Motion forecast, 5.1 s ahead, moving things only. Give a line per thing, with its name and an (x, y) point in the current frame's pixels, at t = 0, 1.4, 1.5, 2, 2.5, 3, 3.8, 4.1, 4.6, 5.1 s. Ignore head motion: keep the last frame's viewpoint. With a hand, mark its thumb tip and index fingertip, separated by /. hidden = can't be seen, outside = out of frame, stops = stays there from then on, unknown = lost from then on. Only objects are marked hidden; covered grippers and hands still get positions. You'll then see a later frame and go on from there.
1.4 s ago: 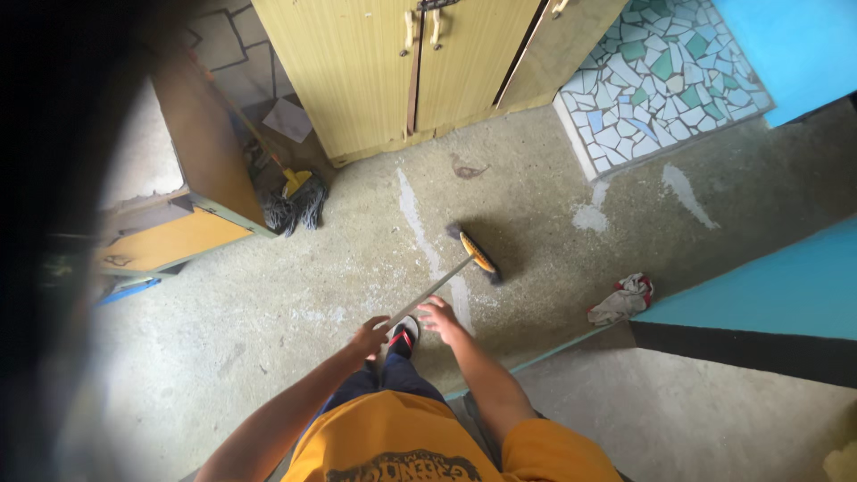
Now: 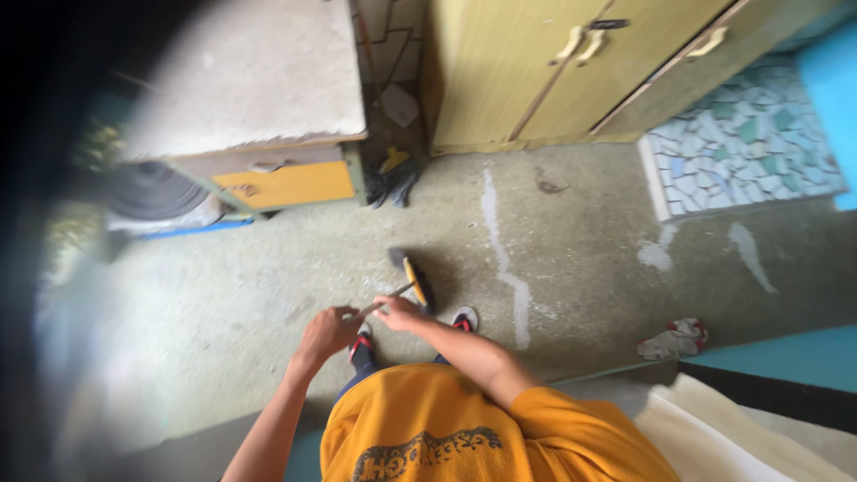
broom with yellow head and grey handle: (410, 285) (551, 253) (532, 258) (522, 266) (505, 271) (484, 278) (468, 284) (474, 275) (476, 271) (484, 286)
left hand: (359, 319)/(357, 313) (467, 285)/(469, 279) (461, 283)/(461, 280) (449, 293)/(447, 288) (450, 297)/(449, 283) (413, 300)/(416, 284) (408, 279)/(409, 264) (439, 269)/(439, 257) (460, 270)/(456, 262) (439, 272)/(432, 279)
right hand: (371, 313)/(373, 303) (498, 277)/(496, 273) (486, 283)/(482, 279) (462, 297)/(477, 274) (461, 310)/(469, 278) (441, 309)/(437, 276) (427, 306)/(424, 269) (439, 300)/(439, 265) (450, 298)/(450, 264) (446, 299)/(447, 280)

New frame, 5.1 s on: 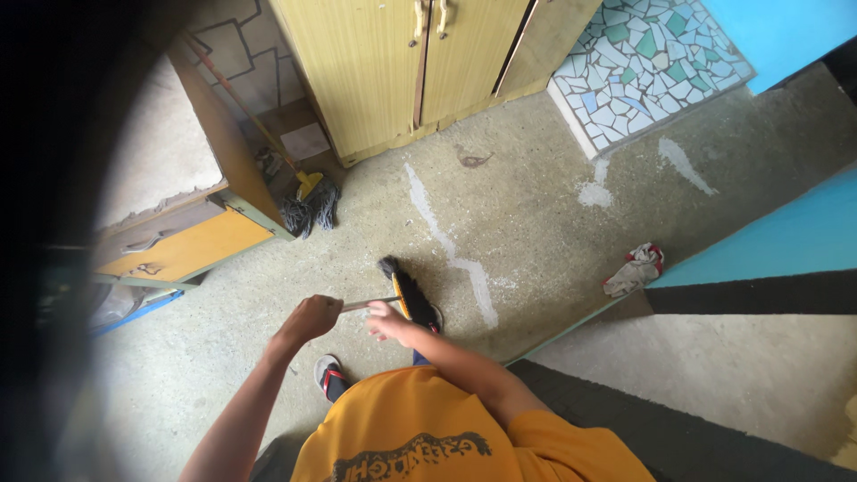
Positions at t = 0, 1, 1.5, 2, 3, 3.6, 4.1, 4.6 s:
broom with yellow head and grey handle: (398, 297) (462, 227) (425, 263) (366, 298) (367, 296) (448, 231) (461, 234) (434, 251)
left hand: (339, 303)/(337, 311) (408, 291)/(407, 282) (368, 307)/(361, 315) (332, 314)/(320, 336) (360, 319)/(355, 332) (400, 292)/(403, 288) (407, 286)/(409, 276) (364, 328)/(362, 313)
right hand: (364, 323)/(364, 301) (427, 277)/(432, 249) (388, 318)/(379, 285) (346, 344)/(340, 304) (361, 310)/(358, 308) (423, 257)/(424, 257) (417, 285)/(427, 250) (381, 307)/(380, 292)

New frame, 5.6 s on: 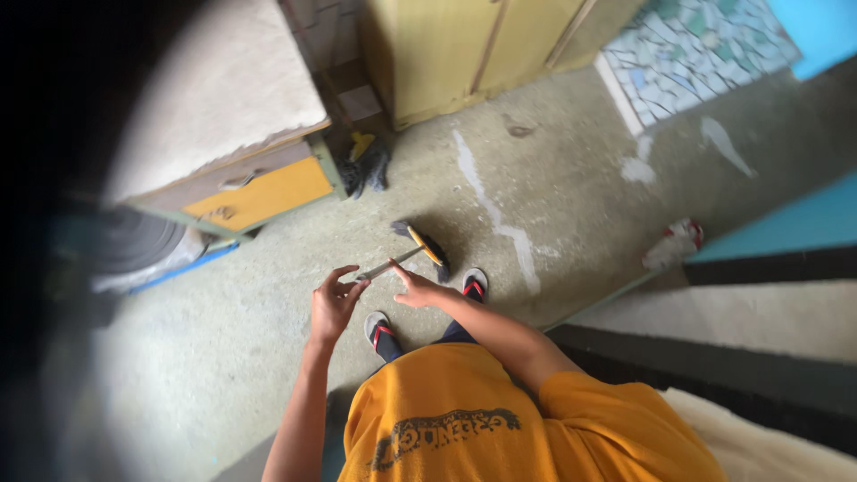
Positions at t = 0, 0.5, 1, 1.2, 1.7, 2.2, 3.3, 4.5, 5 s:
broom with yellow head and grey handle: (419, 249) (426, 252) (428, 246) (433, 241) (465, 234) (533, 202) (688, 212) (605, 235) (564, 224)
left hand: (366, 283)/(355, 270) (399, 277)/(397, 272) (364, 276)/(365, 267) (390, 266)/(389, 257) (468, 279)/(469, 277) (479, 278)/(482, 272) (597, 249)/(593, 245) (514, 258)/(511, 253) (486, 253)/(491, 248)
right hand: (394, 298)/(391, 253) (409, 295)/(417, 252) (401, 293)/(401, 249) (406, 284)/(415, 242) (440, 262)/(446, 248) (487, 242)/(493, 233) (608, 242)/(610, 234) (538, 256)/(536, 245) (502, 229)/(513, 224)

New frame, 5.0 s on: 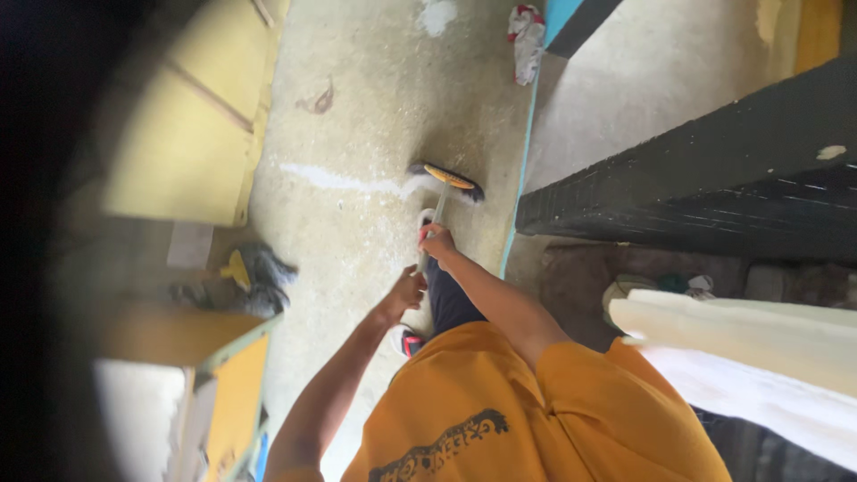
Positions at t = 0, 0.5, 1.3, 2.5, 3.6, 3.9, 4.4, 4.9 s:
broom with yellow head and grey handle: (446, 186) (471, 65) (526, 7) (539, 21) (460, 308) (484, 208) (504, 52) (488, 160)
left hand: (423, 283)/(421, 266) (470, 168)/(451, 158) (458, 96)/(486, 63) (499, 107)/(508, 93) (414, 326)/(424, 322) (443, 231)/(448, 225) (480, 108)/(488, 90) (452, 193)/(467, 181)
right hand: (411, 245)/(413, 228) (456, 147)/(459, 132) (509, 104)/(512, 104) (508, 85)/(511, 77) (433, 317)/(430, 311) (458, 214)/(455, 209) (496, 85)/(490, 86) (476, 186)/(474, 183)

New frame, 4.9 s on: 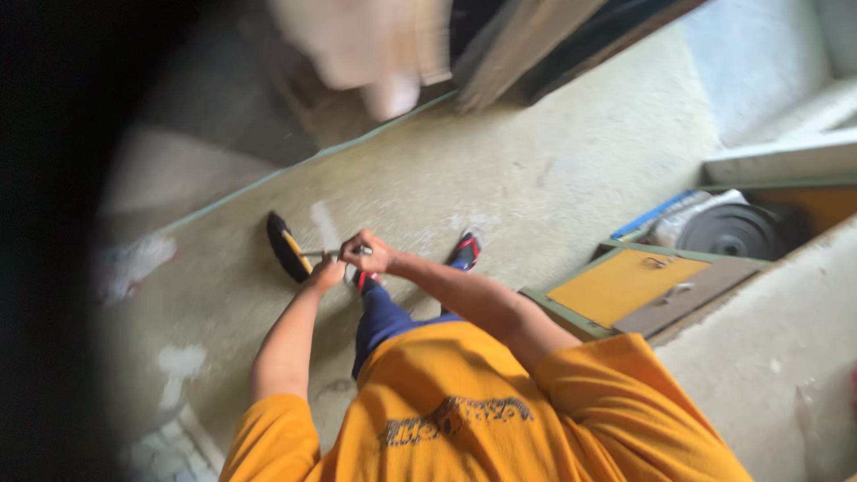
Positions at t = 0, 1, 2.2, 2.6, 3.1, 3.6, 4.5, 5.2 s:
broom with yellow head and grey handle: (300, 253) (506, 198) (457, 253) (623, 139) (662, 151) (459, 239) (507, 212) (427, 229)
left hand: (348, 252)/(324, 245) (525, 218)/(521, 202) (481, 245)/(457, 235) (603, 176)/(590, 159) (645, 179)/(653, 164) (511, 198)/(497, 209) (531, 192)/(524, 200) (489, 193)/(480, 202)
right hand: (344, 256)/(342, 259) (593, 212)/(598, 225) (536, 243)/(541, 249) (675, 174)/(676, 177) (692, 169)/(702, 181) (811, 160)/(773, 154) outside (524, 181)/(526, 195)

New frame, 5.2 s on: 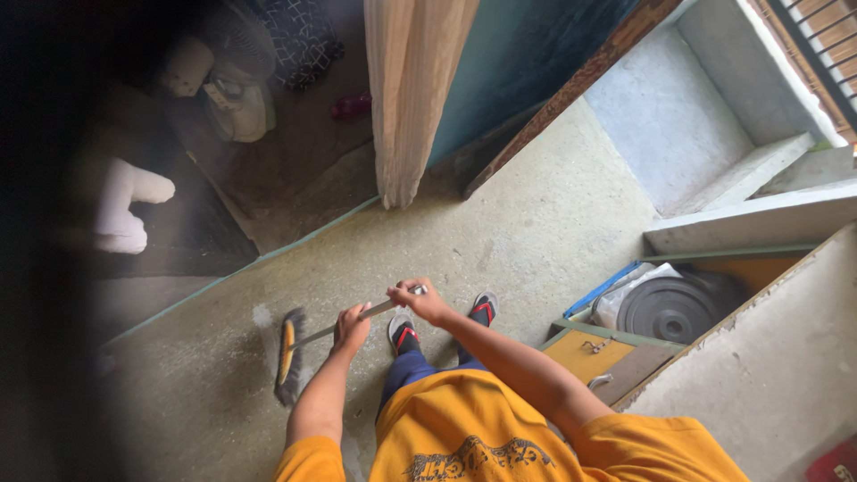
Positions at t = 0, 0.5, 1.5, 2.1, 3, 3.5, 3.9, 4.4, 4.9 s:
broom with yellow head and grey handle: (297, 345) (312, 334) (399, 265) (328, 369) (475, 250) (556, 208) stops
grey-brown wooden door: (576, 88) (576, 88) (576, 88) (576, 88) (576, 88) (568, 63) (575, 59) stops
left hand: (371, 300)/(367, 309) (384, 307)/(354, 318) (426, 273)/(415, 264) (381, 333)/(371, 338) (511, 260)/(493, 259) (559, 112)/(540, 119) (552, 88)/(528, 92) (529, 63)/(510, 63) (520, 46)/(502, 46)
right hand: (392, 290)/(397, 303) (400, 306)/(399, 313) (421, 274)/(427, 287) (433, 279)/(446, 293) (537, 241)/(539, 250) (615, 193)/(617, 206) (620, 191)/(621, 204) (613, 190)/(615, 202) (629, 186)/(637, 199)

